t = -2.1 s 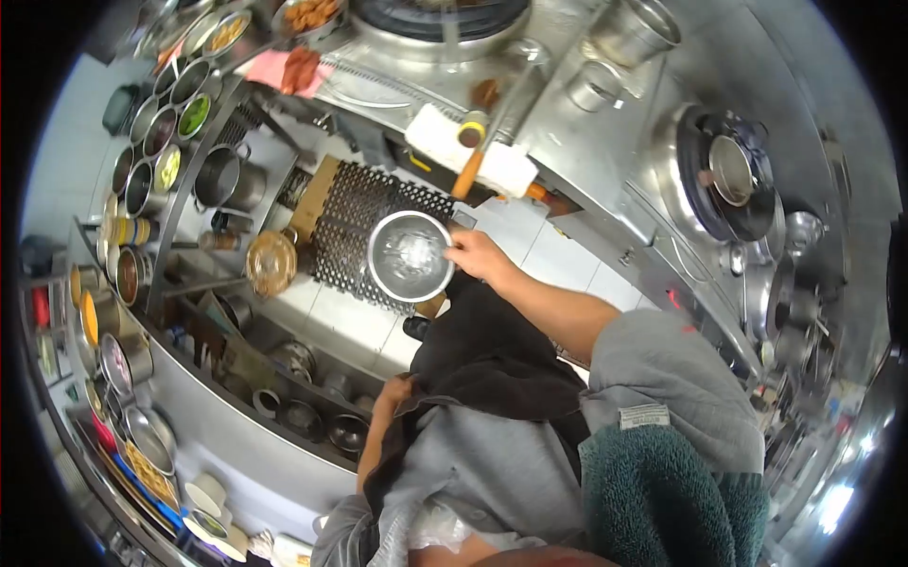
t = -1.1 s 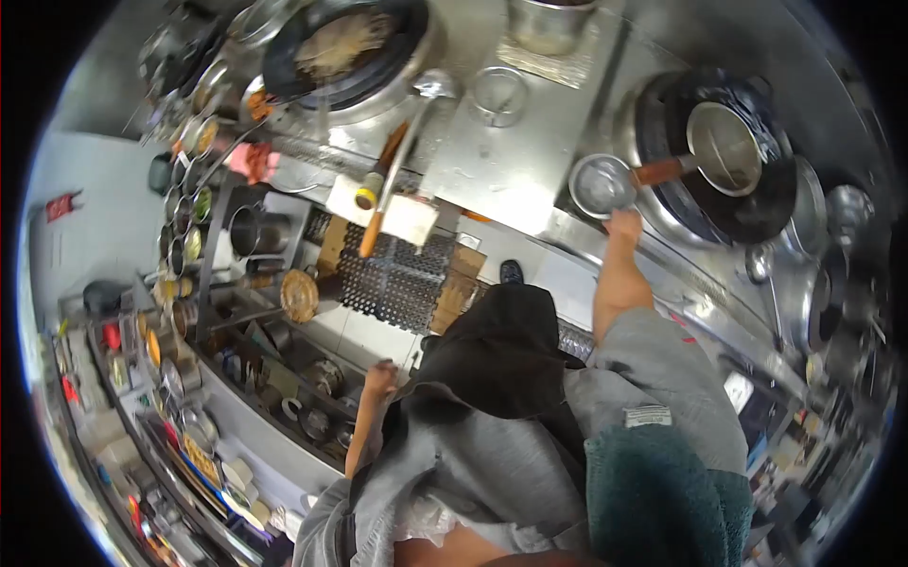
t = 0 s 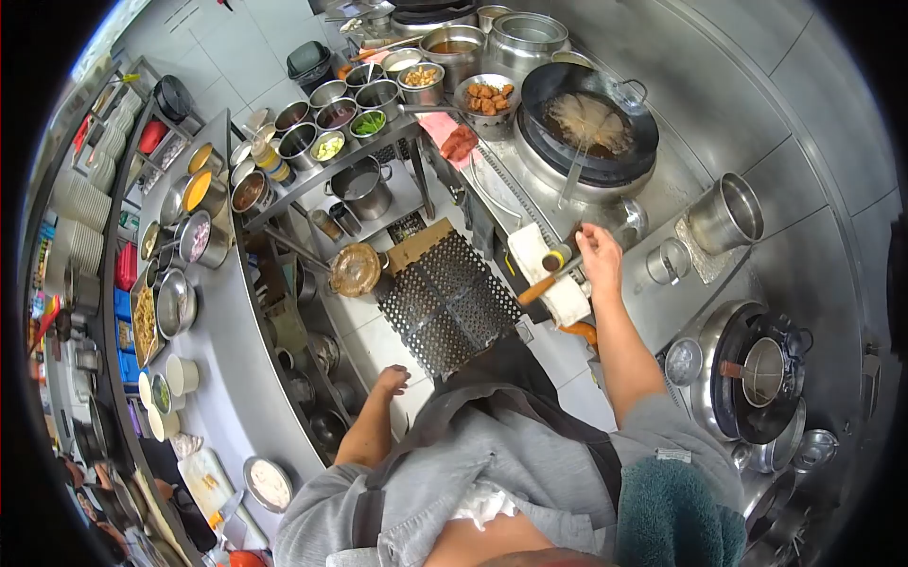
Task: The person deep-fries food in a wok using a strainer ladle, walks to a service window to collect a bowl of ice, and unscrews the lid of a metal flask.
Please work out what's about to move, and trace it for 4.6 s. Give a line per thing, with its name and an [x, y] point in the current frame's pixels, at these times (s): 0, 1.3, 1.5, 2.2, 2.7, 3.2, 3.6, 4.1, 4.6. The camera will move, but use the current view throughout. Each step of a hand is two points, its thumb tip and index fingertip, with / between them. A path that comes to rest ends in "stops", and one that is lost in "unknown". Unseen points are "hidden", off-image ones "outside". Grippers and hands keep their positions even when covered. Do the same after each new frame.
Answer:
wire strainer with metal handle: [587, 128] [581, 87] [572, 76] [560, 81] [602, 80] [621, 73] [616, 88] [584, 94] [585, 72]
left hand: [409, 376]/[407, 370] [355, 219]/[356, 215] [351, 253]/[350, 256] [345, 259]/[346, 260] [350, 234]/[352, 236] [347, 244]/[349, 246] [345, 243]/[346, 245] [351, 241]/[353, 243] [350, 250]/[350, 253]
right hand: [578, 236]/[585, 226] [549, 156]/[550, 152] [545, 154]/[547, 149] [550, 170]/[555, 160] [578, 168]/[585, 158] [601, 140]/[606, 134] [604, 171]/[610, 161] [548, 139]/[548, 138] [564, 154]/[566, 149]

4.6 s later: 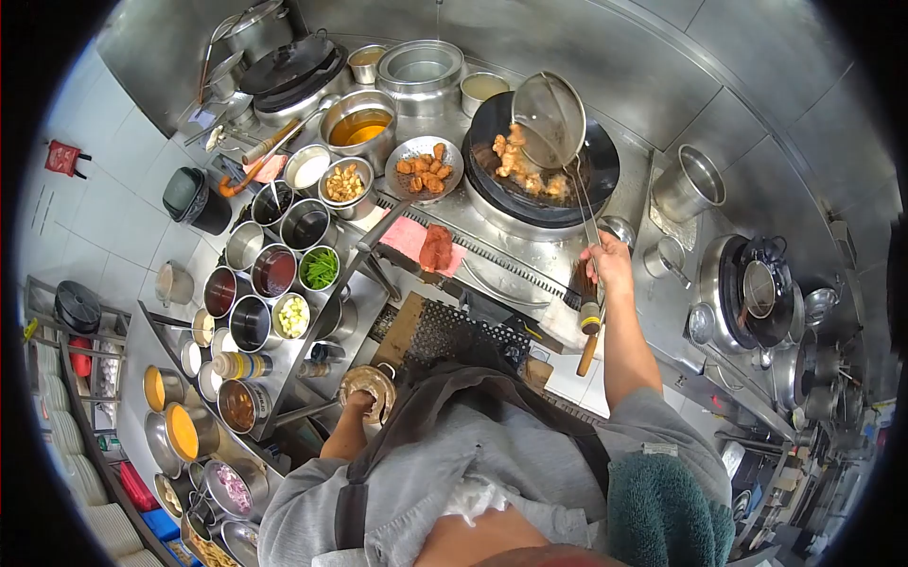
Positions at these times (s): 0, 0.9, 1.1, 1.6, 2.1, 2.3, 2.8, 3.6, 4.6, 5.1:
wire strainer with metal handle: [549, 120] [568, 96] [550, 135] [513, 127] [573, 154] [613, 132] [545, 137] [525, 118] [596, 148] [546, 119]
right hand: [591, 245]/[585, 234] [613, 223]/[613, 209] [601, 230]/[600, 217] [593, 230]/[589, 216] [640, 268]/[637, 252] [639, 246]/[641, 233] [554, 221]/[552, 219] [587, 236]/[581, 226] [606, 245]/[605, 235] [567, 214]/[563, 211]

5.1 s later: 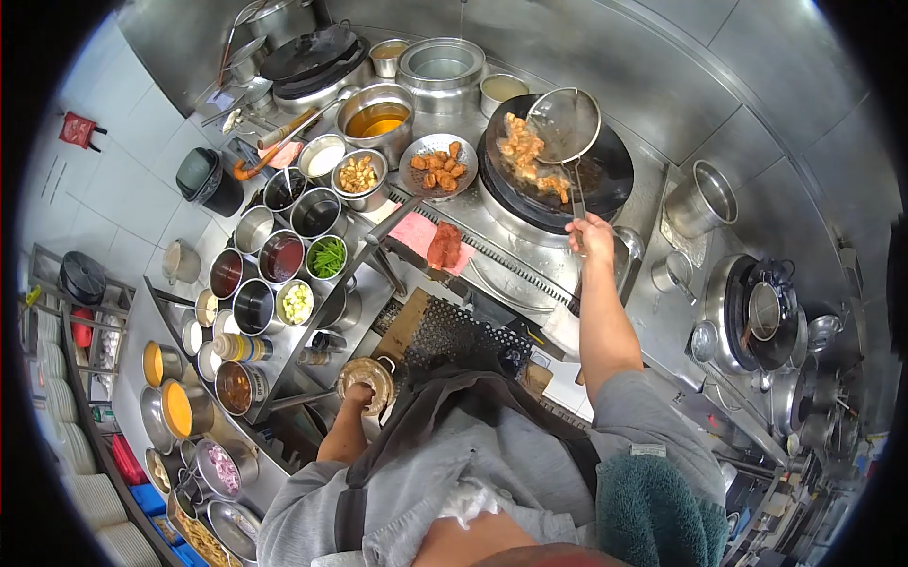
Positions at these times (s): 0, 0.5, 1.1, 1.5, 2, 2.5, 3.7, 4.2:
wire strainer with metal handle: [563, 125] [556, 123] [660, 130] [661, 133] [611, 158] [610, 134] [570, 119] [578, 127]
left hand: [373, 397]/[374, 391] [376, 387]/[375, 390] [373, 391]/[374, 392] [362, 389]/[363, 388] [374, 377]/[376, 376] [370, 393]/[371, 392] [376, 385]/[376, 381] [371, 410]/[371, 408]
right hand: [577, 221]/[574, 218] [601, 247]/[595, 238] [665, 242]/[666, 231] [666, 256]/[667, 245] [604, 251]/[601, 246] [613, 223]/[615, 219] [616, 227]/[612, 213] [638, 253]/[639, 237]

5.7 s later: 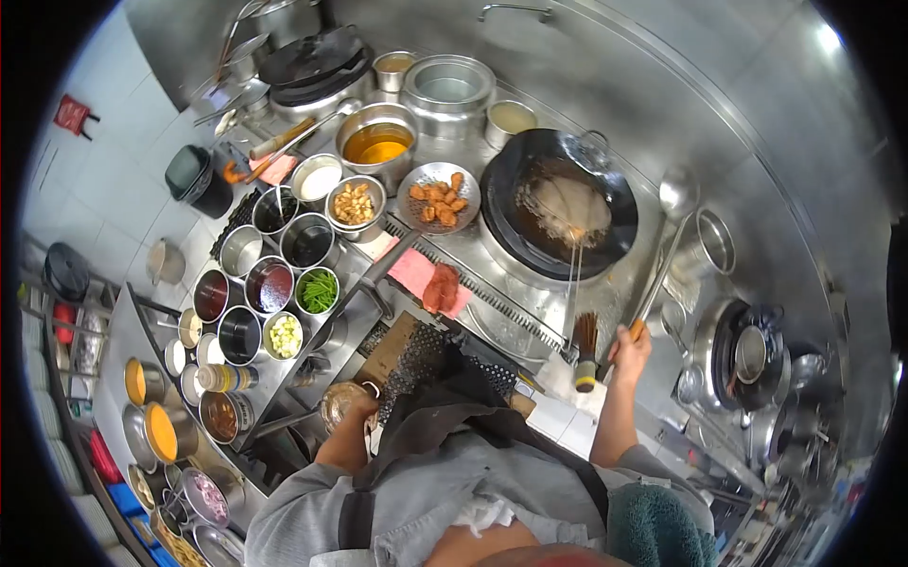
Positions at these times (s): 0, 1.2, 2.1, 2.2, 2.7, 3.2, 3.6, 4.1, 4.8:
long steel ladle with wooden grip: [678, 193] [573, 82] [653, 126] [616, 71] [537, 10] [642, 250] [630, 299] [631, 311] hidden
left hand: [378, 407]/[373, 405] [339, 393]/[341, 398] [359, 383]/[359, 388] [357, 383]/[360, 387] [351, 437]/[350, 439] [349, 445]/[348, 444] [389, 389]/[389, 390] [540, 464]/[535, 463] [791, 444]/[795, 439]
right hand: [622, 326]/[628, 323] [581, 96]/[583, 99] [662, 234]/[670, 216] [637, 187]/[648, 162] [556, 81]/[561, 72] [631, 333]/[636, 325] [604, 416]/[609, 407] [625, 540]/[622, 545] outside

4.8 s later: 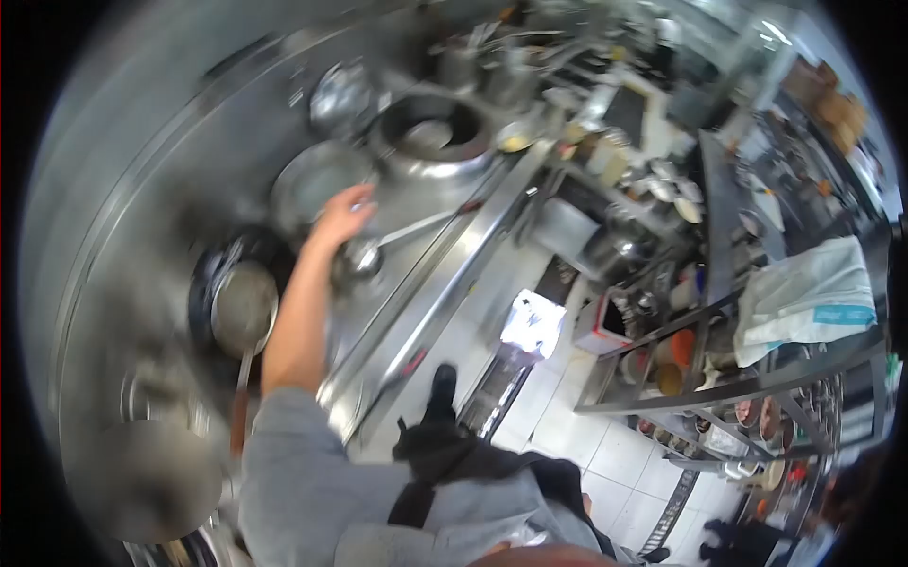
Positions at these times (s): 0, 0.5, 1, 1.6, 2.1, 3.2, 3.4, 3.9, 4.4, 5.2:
left hand: [368, 209]/[366, 190] [265, 132]/[259, 122] [556, 230]/[558, 203] [779, 318]/[777, 304] [637, 374]/[634, 368] [680, 462]/[679, 460] [699, 453]/[698, 456] [719, 471]/[716, 468] [688, 471]/[685, 471] outside
right hand: [565, 491]/[567, 499] [593, 412]/[594, 415] [605, 447]/[604, 448] outside [618, 556]/[615, 555] [671, 556]/[667, 555] [698, 553]/[694, 554] [714, 551]/[711, 552] [650, 545]/[645, 544] outside

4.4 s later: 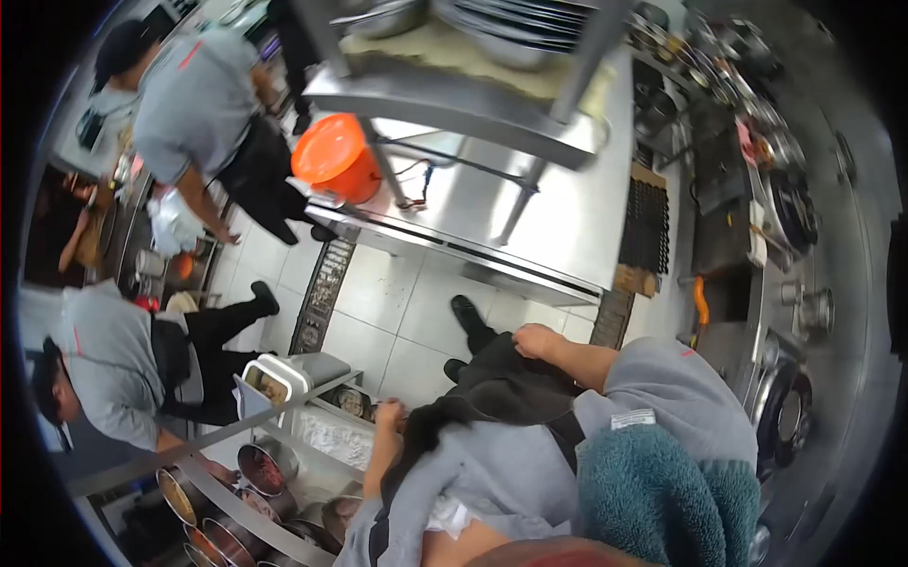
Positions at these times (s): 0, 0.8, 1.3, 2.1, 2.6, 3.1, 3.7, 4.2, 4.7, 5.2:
metal flask with dark lid: hidden [629, 114] [629, 114] [629, 114] [629, 114] [627, 115] [650, 116] [686, 115] [711, 138] [745, 211]
left hand: [399, 405]/[394, 399] [682, 284]/[676, 274] [684, 213]/[679, 210] [630, 80]/[624, 65] [623, 80]/[617, 64] [624, 82]/[615, 65] [621, 82]/[617, 64] [636, 90]/[634, 74] [717, 173]/[696, 142] [764, 196]/[755, 196]
right hand: [518, 346]/[518, 345] [766, 304]/[761, 306] [814, 188]/[816, 183] [680, 159]/[681, 159] [632, 105]/[639, 110] [627, 113]/[632, 113] [648, 117]/[656, 116] [687, 118]/[692, 109] [721, 156]/[711, 126] [740, 236]/[722, 195]

